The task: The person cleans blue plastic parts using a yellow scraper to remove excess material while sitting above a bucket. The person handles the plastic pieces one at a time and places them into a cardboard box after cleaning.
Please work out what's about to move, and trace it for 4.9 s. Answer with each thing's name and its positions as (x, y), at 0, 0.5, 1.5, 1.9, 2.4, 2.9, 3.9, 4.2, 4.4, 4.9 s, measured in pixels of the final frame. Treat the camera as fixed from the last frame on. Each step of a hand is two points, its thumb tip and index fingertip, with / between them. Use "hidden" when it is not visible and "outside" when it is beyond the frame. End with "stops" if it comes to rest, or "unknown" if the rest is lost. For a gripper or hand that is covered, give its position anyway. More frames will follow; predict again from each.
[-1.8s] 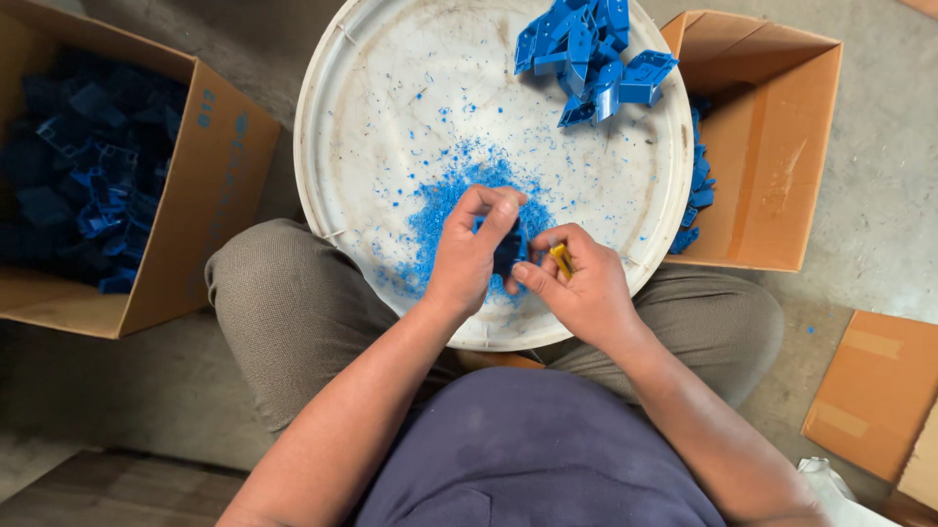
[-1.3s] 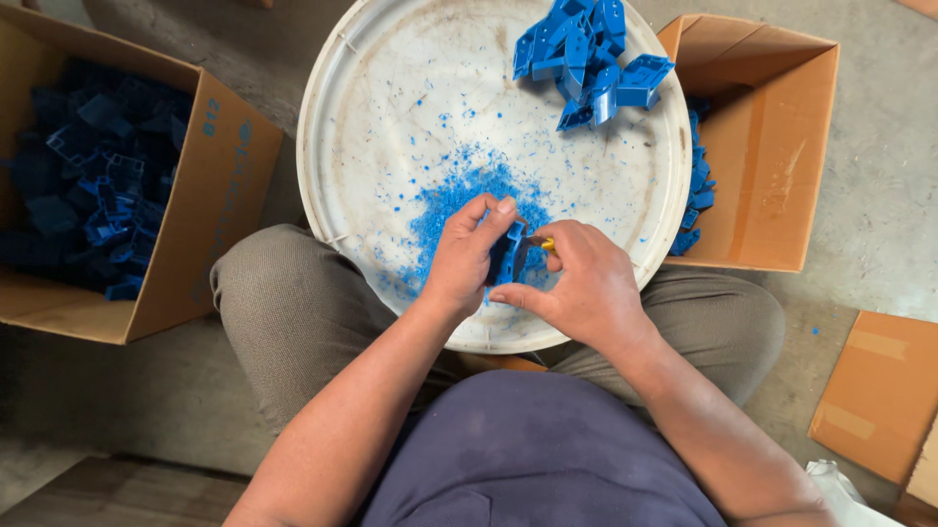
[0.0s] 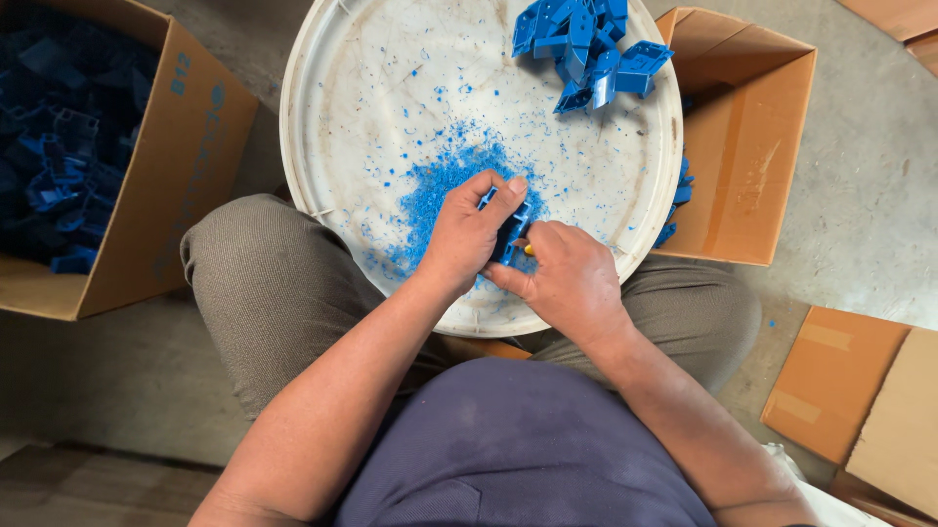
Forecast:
blue plastic part: (509, 228) (510, 229) (508, 227) (498, 206) (507, 208) (506, 202) (510, 228) (508, 223) stops
yellow scraper knife: (529, 249) (536, 240) (527, 255) (551, 240) (542, 231) (538, 242) (568, 256) (561, 248) (550, 235) (542, 235)
left hand: (520, 183)/(511, 212) (522, 181)/(514, 214) (508, 175)/(506, 202) (474, 160)/(482, 168) (478, 166)/(487, 170) (478, 157)/(489, 167) (515, 184)/(514, 201) (504, 170)/(499, 187) stops
right hand: (485, 277)/(532, 252) (485, 280)/(537, 248) (485, 272)/(533, 261) (501, 255)/(541, 254) (500, 241)/(539, 238) (505, 245)/(533, 253) (537, 242)/(546, 245) (521, 265)/(541, 238) (499, 265)/(533, 229) (499, 260)/(534, 235)

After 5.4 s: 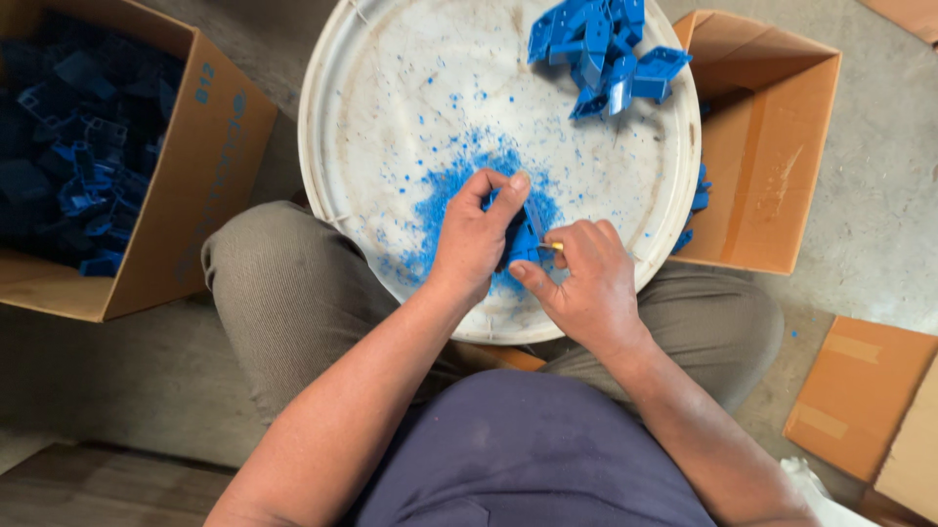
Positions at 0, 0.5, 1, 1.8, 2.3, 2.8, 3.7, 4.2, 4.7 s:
blue plastic part: (522, 236) (524, 236) (523, 238) (524, 244) (524, 247) (523, 246) (520, 252) (515, 252) (500, 261)
yellow scraper knife: (557, 246) (556, 248) (553, 250) (552, 254) (552, 275) (555, 260) (556, 266) (570, 254) (537, 259)
left hand: (521, 177)/(517, 200) (521, 180)/(514, 202) (526, 184)/(520, 205) (537, 188)/(525, 212) (533, 193)/(524, 214) (532, 193)/(527, 209) (530, 198)/(523, 216) (517, 211)/(522, 205) (515, 215)/(516, 210)
right hand: (508, 274)/(546, 248) (510, 274)/(547, 249) (508, 278)/(547, 253) (506, 286)/(554, 260) (503, 289)/(559, 277) (504, 288)/(546, 261) (506, 289)/(542, 269) (535, 253)/(542, 251) (483, 305)/(529, 261)

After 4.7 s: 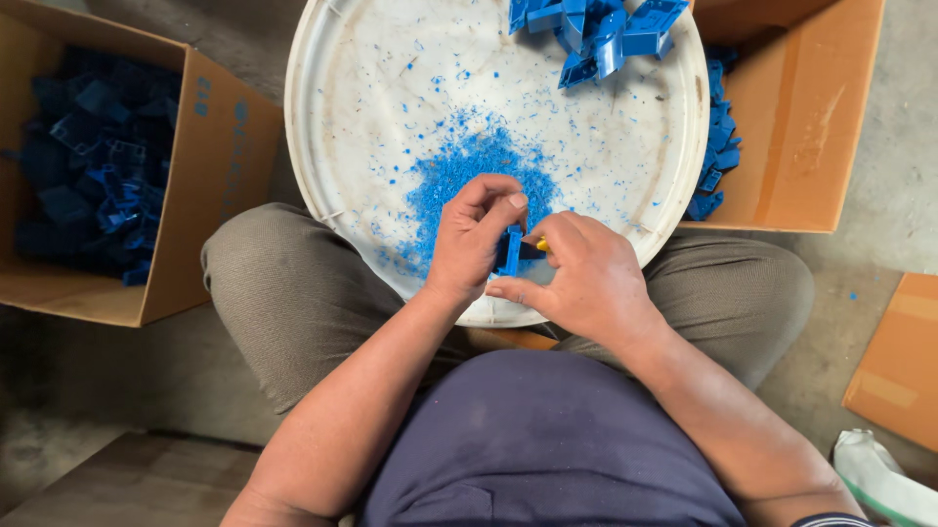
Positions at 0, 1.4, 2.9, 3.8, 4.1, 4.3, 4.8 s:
blue plastic part: (509, 249) (526, 207) (517, 182) (510, 175) (509, 176) (510, 173) (510, 168)
yellow scraper knife: (542, 244) (579, 216) (515, 216) (523, 198) (529, 197) (521, 204) (528, 205)
left hand: (519, 201)/(520, 195) (473, 177)/(505, 188) (508, 146)/(500, 150) (499, 140)/(492, 147) (496, 142)/(492, 149) (497, 140)/(493, 143) (509, 144)/(511, 112)
right hand: (491, 296)/(535, 247) (544, 215)/(559, 222) (522, 223)/(495, 230) (527, 218)/(519, 207) (533, 214)/(526, 202) (525, 222)/(522, 218) (533, 220)/(521, 216)

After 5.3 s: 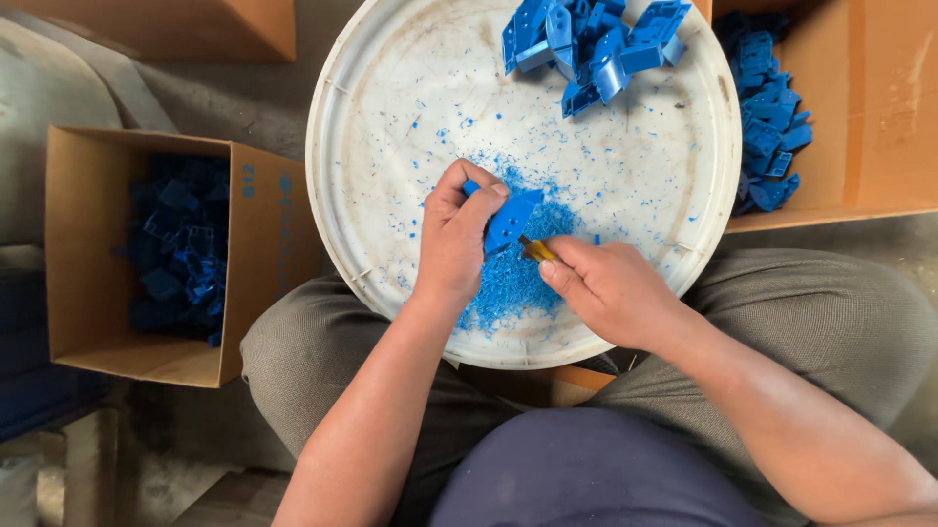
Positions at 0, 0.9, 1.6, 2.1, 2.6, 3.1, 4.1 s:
blue plastic part: (507, 220) (510, 228) (513, 226) (511, 226) (502, 216) (507, 218) (548, 199)
yellow scraper knife: (539, 252) (530, 249) (535, 248) (532, 251) (550, 256) (529, 263) (591, 217)
left hand: (500, 191)/(493, 196) (497, 202)/(488, 208) (497, 200)/(489, 206) (495, 199)/(487, 206) (487, 192)/(475, 200) (492, 195)/(484, 202) (523, 171)/(535, 186)
right hand: (542, 268)/(546, 268) (531, 275)/(530, 264) (536, 274)/(534, 259) (532, 275)/(529, 257) (548, 273)/(550, 272) (532, 279)/(533, 278) (566, 216)/(562, 224)

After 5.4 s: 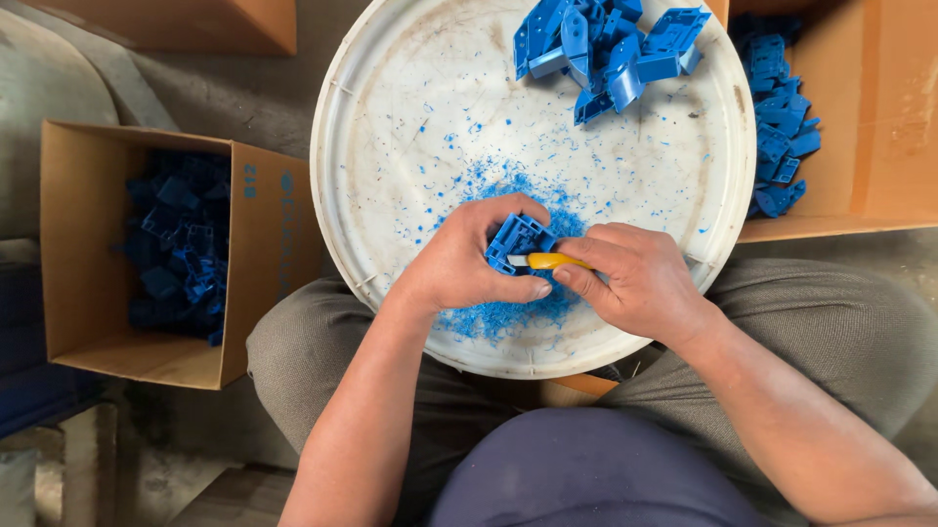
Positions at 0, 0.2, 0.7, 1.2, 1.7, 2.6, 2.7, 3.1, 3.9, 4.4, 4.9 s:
yellow scraper knife: (551, 261) (552, 259) (550, 247) (551, 245) (552, 232) (558, 238) (557, 238) (563, 228) (558, 236) stops
left hand: (543, 293)/(545, 235) (542, 292)/(546, 235) (564, 273)/(545, 219) (574, 263)/(545, 215) (580, 245)/(538, 207) (561, 266)/(537, 205) (564, 264)/(536, 206) (547, 246)/(529, 199) (540, 253)/(538, 206) (540, 255)/(538, 209) (549, 254)/(535, 208)
right hand: (558, 275)/(562, 255) (558, 275)/(563, 254) (566, 265)/(563, 238) (573, 261)/(566, 237) (577, 248)/(565, 222) (566, 255)/(570, 229) (568, 254)/(570, 228) (575, 241)/(566, 231) (568, 243)/(568, 240) (566, 244)/(570, 242) (564, 251)/(559, 220)

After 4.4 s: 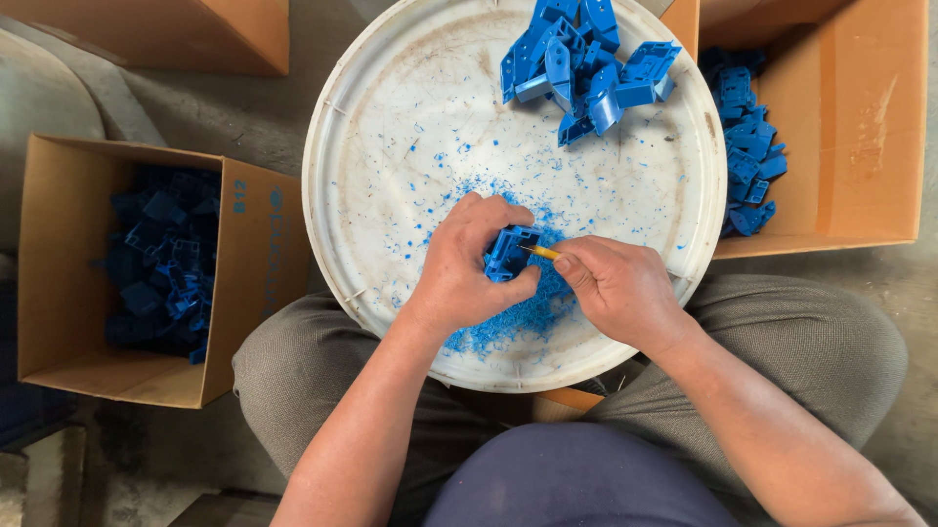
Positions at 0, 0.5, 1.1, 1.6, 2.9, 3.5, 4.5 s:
left hand: (529, 271)/(528, 227) (538, 270)/(524, 226) (561, 264)/(523, 215) (561, 262)/(525, 217) (559, 256)/(521, 216) (558, 275)/(521, 215) (537, 289)/(530, 233)
right hand: (554, 261)/(558, 259) (552, 267)/(547, 237) (572, 257)/(554, 250) (561, 259)/(549, 256) (562, 257)/(547, 246) (560, 263)/(548, 234) (544, 276)/(542, 259)

